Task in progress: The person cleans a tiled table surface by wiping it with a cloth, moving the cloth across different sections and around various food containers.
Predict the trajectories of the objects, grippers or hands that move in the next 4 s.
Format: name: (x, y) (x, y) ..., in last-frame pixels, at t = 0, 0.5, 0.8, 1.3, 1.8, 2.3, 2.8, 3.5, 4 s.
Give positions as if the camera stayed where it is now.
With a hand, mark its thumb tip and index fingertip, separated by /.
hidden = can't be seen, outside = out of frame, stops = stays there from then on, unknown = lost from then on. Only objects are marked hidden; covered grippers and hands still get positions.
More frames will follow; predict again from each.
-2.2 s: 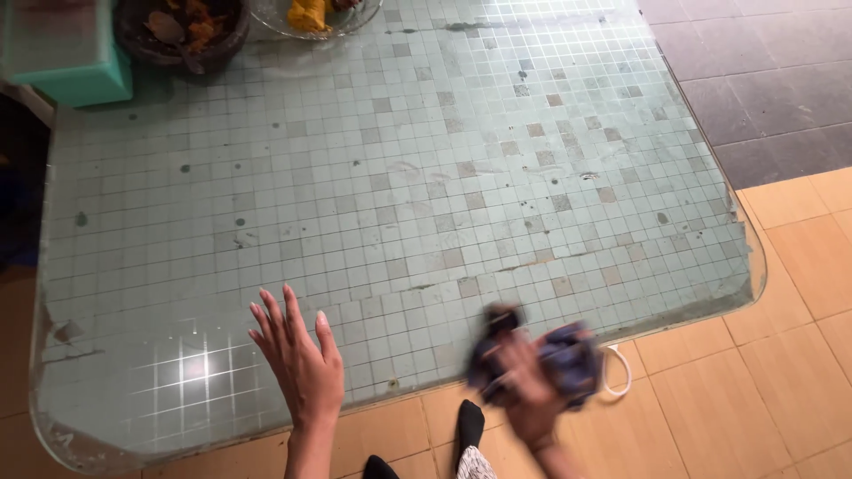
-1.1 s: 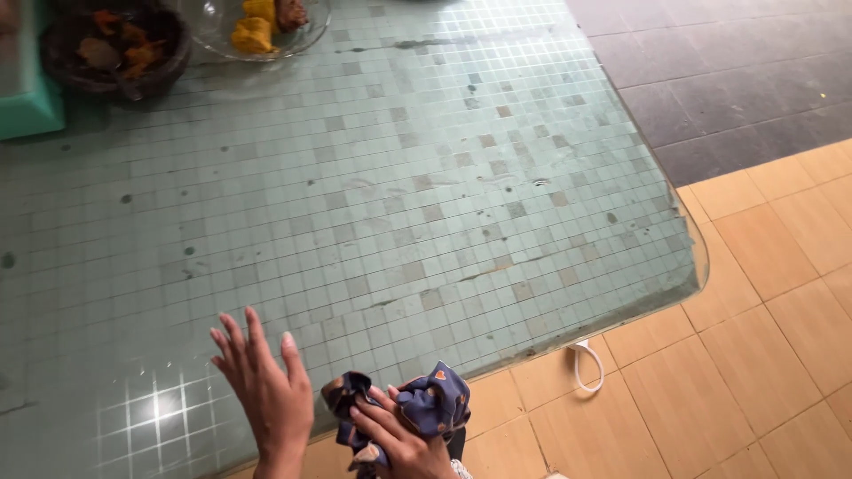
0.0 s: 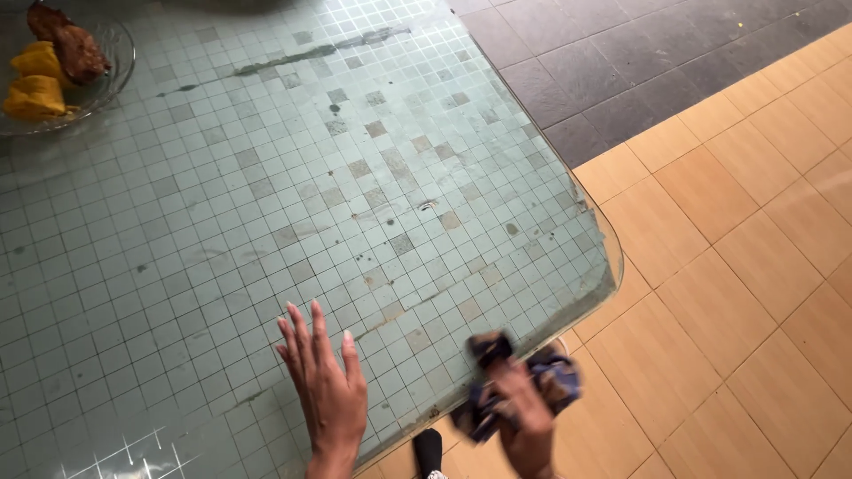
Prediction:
navy floral cloth: (519, 386) (547, 384) (455, 432) (561, 331) (586, 305) (590, 294) stops
left hand: (349, 337)/(313, 303) (384, 381)/(351, 343) (375, 385)/(341, 347) (420, 329)/(391, 291) (482, 268)/(453, 232) (491, 259)/(466, 222) stops
right hand: (493, 398)/(493, 378) (549, 373)/(547, 347) (443, 445)/(438, 416) (556, 298)/(554, 270) (555, 275)/(550, 253) (563, 272)/(559, 245) (559, 268)/(561, 241) (561, 261)/(564, 234) (560, 261)/(564, 235)

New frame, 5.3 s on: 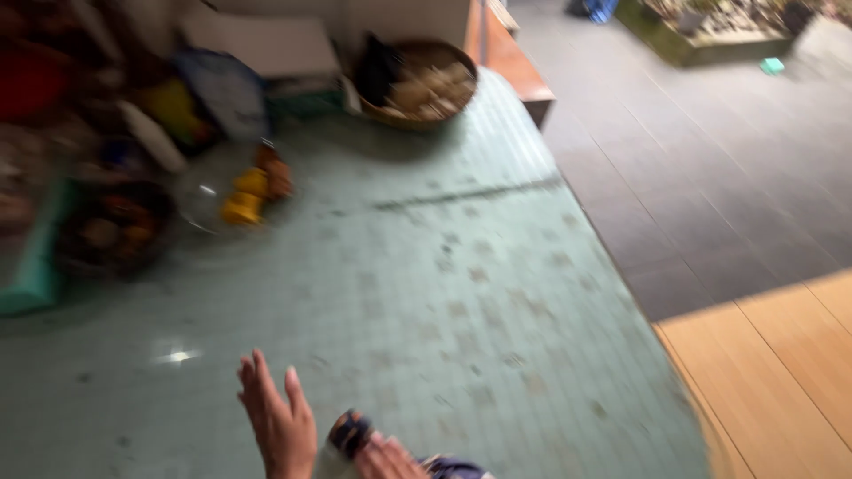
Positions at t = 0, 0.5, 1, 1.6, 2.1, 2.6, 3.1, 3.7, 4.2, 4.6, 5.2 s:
navy floral cloth: (419, 464) (419, 299) (403, 254) (541, 226) (543, 211) (546, 210) (513, 248) (516, 163) (502, 207) (414, 265) (127, 430)
right hand: (376, 456)/(365, 443) (376, 293)/(368, 271) (358, 246)/(354, 208) (514, 175)/(514, 156) (511, 165)/(507, 152) (514, 175)/(513, 161) (483, 246)/(474, 231) (494, 111)/(490, 94) (465, 178)/(459, 151) (388, 242)/(380, 210) (33, 467)/(0, 421)

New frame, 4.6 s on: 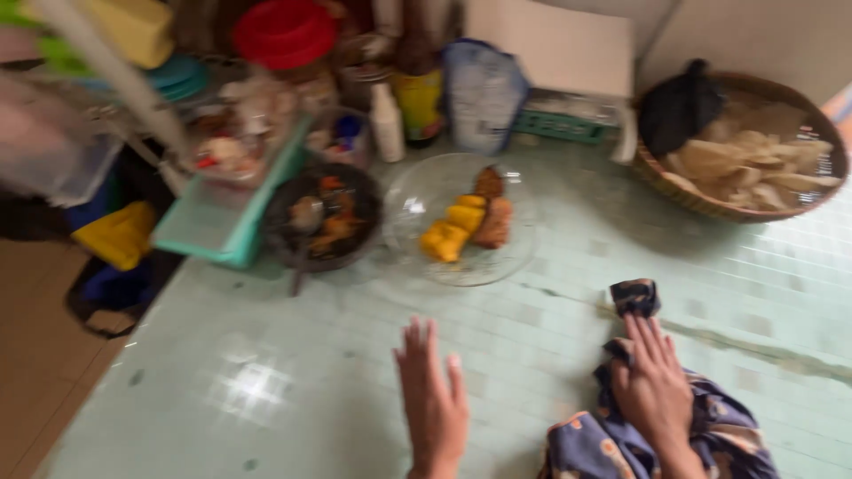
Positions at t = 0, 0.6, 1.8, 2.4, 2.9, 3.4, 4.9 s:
navy floral cloth: (652, 419) (273, 431) outside outside outside outside outside
left hand: (456, 357)/(431, 322) (143, 410)/(100, 385) (465, 402)/(443, 355) (665, 375)/(647, 331) (758, 286)/(746, 248) (779, 268)/(769, 232) (710, 405)/(687, 367)
right hand: (620, 358)/(631, 313) (195, 421)/(188, 365) (713, 470)/(723, 446) outside/(662, 449) (807, 275)/(819, 232) (840, 209)/outside outside

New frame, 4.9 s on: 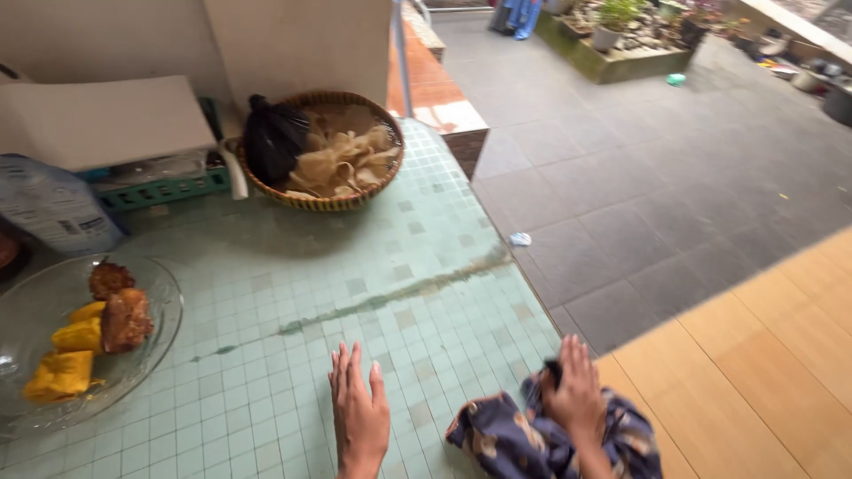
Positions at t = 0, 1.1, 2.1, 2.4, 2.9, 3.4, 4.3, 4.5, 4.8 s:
navy floral cloth: (559, 432) outside outside outside outside outside outside (248, 420) (283, 320)
left hand: (375, 366)/(356, 344) (501, 475)/(484, 432) outside outside outside outside outside (184, 465)/(130, 437) (201, 414)/(153, 387)
right hand: (543, 370)/(565, 337) outside/(659, 460) outside outside outside outside outside/(144, 455) (199, 400)/(183, 339) (235, 283)/(223, 237)

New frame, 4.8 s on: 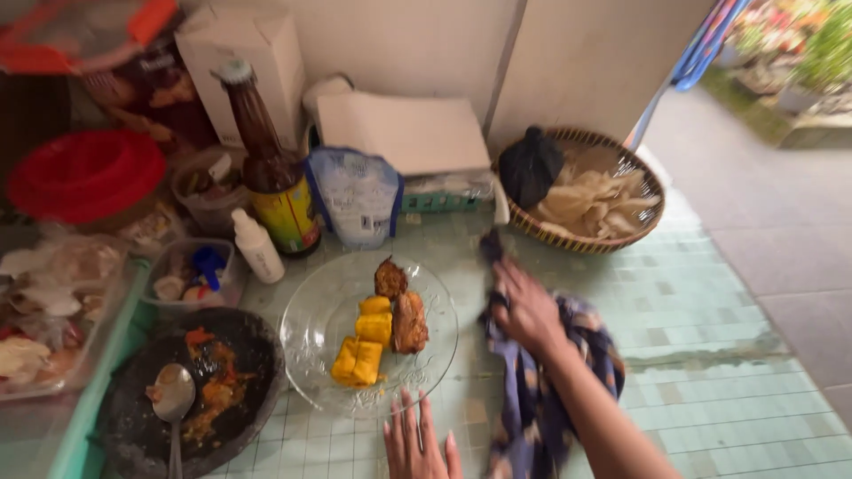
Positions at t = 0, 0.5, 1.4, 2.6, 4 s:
navy floral cloth: (549, 362) (541, 390) (674, 453) (711, 346) (642, 473)
left hand: (452, 436)/(420, 397) (422, 441)/(390, 405) (401, 464)/(367, 424) (607, 311)/(583, 271) (484, 456)/(450, 410)
right hand: (498, 311)/(497, 264) (480, 335)/(481, 284) (621, 383)/(636, 333) (644, 321)/(652, 274) (590, 390)/(610, 344)

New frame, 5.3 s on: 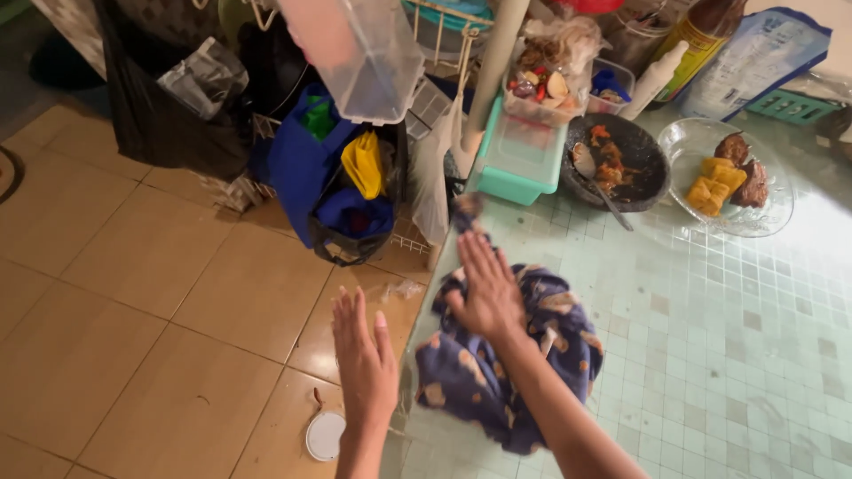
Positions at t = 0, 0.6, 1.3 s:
navy floral cloth: (506, 349) (488, 425) (512, 469)
left hand: (382, 318)/(358, 290) (339, 368)/(313, 338) (393, 376)/(365, 342)
right hand: (451, 298)/(463, 237) (411, 398)/(408, 320) outside/(428, 402)

